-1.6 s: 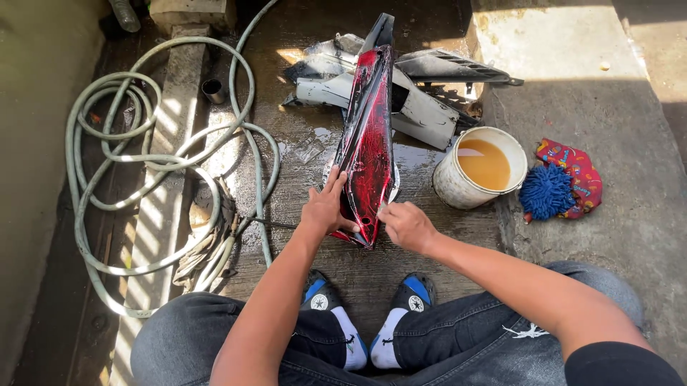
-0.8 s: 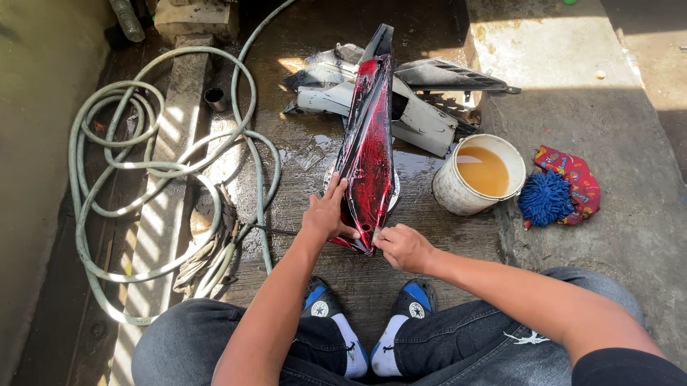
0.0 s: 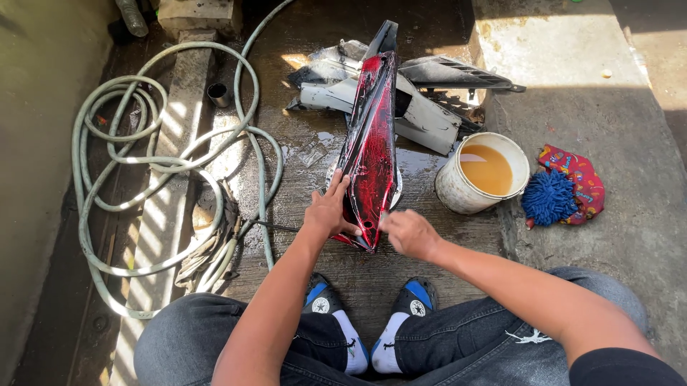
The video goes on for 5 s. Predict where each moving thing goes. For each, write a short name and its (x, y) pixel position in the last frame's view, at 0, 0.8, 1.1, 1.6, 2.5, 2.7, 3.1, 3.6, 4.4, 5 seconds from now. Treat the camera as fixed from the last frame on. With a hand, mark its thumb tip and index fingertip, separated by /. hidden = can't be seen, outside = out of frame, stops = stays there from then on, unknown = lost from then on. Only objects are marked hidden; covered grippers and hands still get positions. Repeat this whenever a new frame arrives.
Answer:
small scraper with reddish-brown handle: (383, 219) (385, 218) (388, 212) (380, 236) (372, 221) (369, 217) (366, 210) (366, 194) (366, 204) (371, 197)
right hand: (389, 227)/(387, 228) (390, 227)/(385, 228) (390, 221)/(385, 220) (385, 246)/(380, 247) (384, 208)/(366, 205) (382, 212)/(360, 207) (377, 228)/(359, 218) (380, 216)/(357, 199) (375, 228)/(353, 206) (382, 222)/(360, 200)

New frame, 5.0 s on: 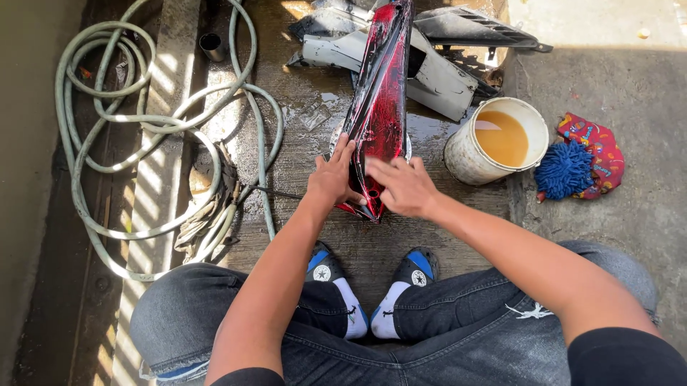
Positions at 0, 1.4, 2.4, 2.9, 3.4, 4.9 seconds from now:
small scraper with reddish-brown handle: (377, 162) (374, 169) (388, 199) (388, 202) (388, 188) (388, 199)
right hand: (387, 189)/(365, 165) (383, 184)/(361, 176) (396, 213)/(376, 210) (394, 217)/(377, 212) (392, 197)/(377, 193) (391, 209)/(381, 212)

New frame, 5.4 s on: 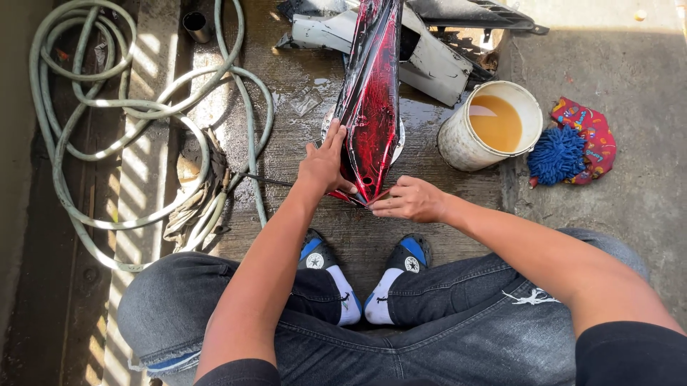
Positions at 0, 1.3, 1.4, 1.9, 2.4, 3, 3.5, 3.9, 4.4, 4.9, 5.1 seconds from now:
small scraper with reddish-brown handle: (381, 195) (381, 177) (380, 190) (378, 171) (380, 181) (385, 189) (383, 192) (380, 192) (379, 194) (384, 168) (386, 158)
right hand: (383, 211)/(375, 211) (386, 186)/(376, 189) (383, 197)/(373, 202) (383, 178)/(371, 182) (385, 188)/(373, 193) (387, 201)/(374, 205) (387, 202)/(373, 207) (381, 205)/(371, 205) (384, 208)/(371, 208) (381, 184)/(368, 185) (385, 185)/(368, 170)

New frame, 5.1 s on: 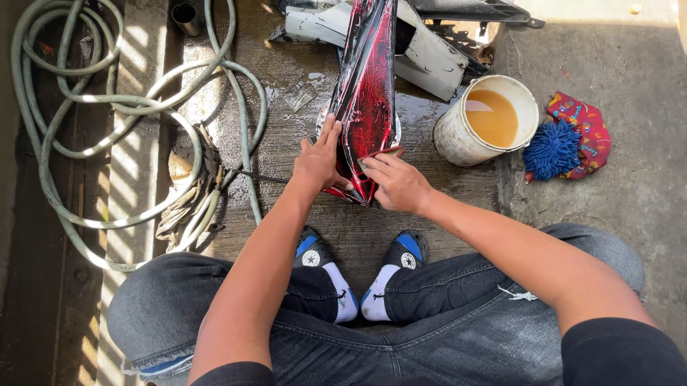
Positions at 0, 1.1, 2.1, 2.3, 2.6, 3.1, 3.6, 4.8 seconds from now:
small scraper with reddish-brown handle: (381, 155) (371, 144) (371, 154) (368, 149) (368, 159) (366, 132) (364, 126) (363, 111)
right hand: (380, 182)/(363, 168) (370, 180)/(350, 146) (368, 191)/(349, 159) (364, 184)/(345, 151) (367, 198)/(350, 167) (358, 168)/(346, 137) (354, 159)/(343, 133) (354, 139)/(342, 113)

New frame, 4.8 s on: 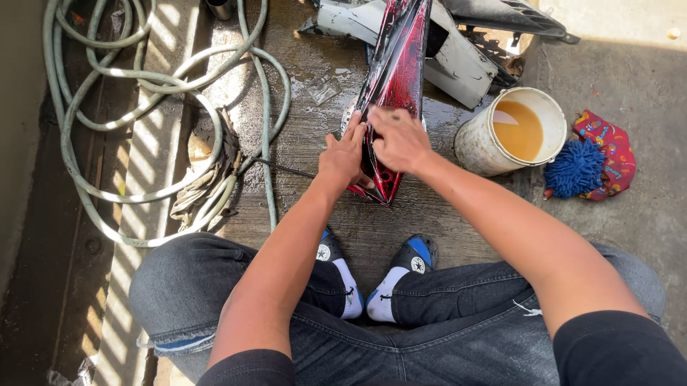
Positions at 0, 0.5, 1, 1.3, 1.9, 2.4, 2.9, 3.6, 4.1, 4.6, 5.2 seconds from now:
small scraper with reddish-brown handle: (391, 114) (391, 118) (395, 109) (396, 108) (394, 114) (401, 115) (404, 126) (398, 130) (405, 156) (395, 118) (449, 170)
right hand: (379, 140)/(368, 114) (380, 147)/(372, 122) (384, 140)/(375, 112) (388, 136)/(375, 108) (386, 142)/(372, 111) (392, 147)/(382, 117) (399, 156)/(383, 129) (390, 160)/(376, 131) (404, 186)/(381, 160) (388, 144)/(372, 119) (452, 181)/(446, 174)

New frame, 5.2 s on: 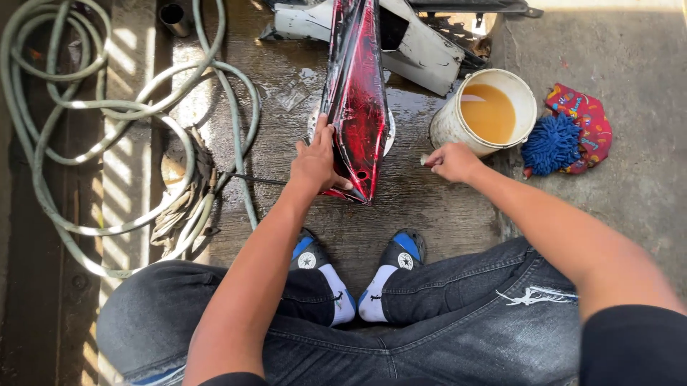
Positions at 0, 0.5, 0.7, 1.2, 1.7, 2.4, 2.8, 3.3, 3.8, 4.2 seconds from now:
small scraper with reddish-brown handle: (428, 161) (420, 175) stops
left hand: (350, 188)/(329, 131) (349, 189)/(327, 131) (351, 188)/(329, 131) (353, 189)/(335, 131) (356, 189)/(336, 124) (357, 186)/(336, 124) (355, 187)/(332, 123) (352, 183)/(329, 117) (358, 185)/(338, 121) (361, 191)/(339, 125)
right hand: (433, 171)/(427, 164) (419, 166)/(415, 163) (438, 100)/(431, 108) (496, 108)/(490, 111) (378, 95)/(364, 104) (341, 113)/(338, 85) (451, 115)/(453, 119) (494, 90)/(482, 97) (351, 108)/(339, 105) (332, 55)/(341, 40)

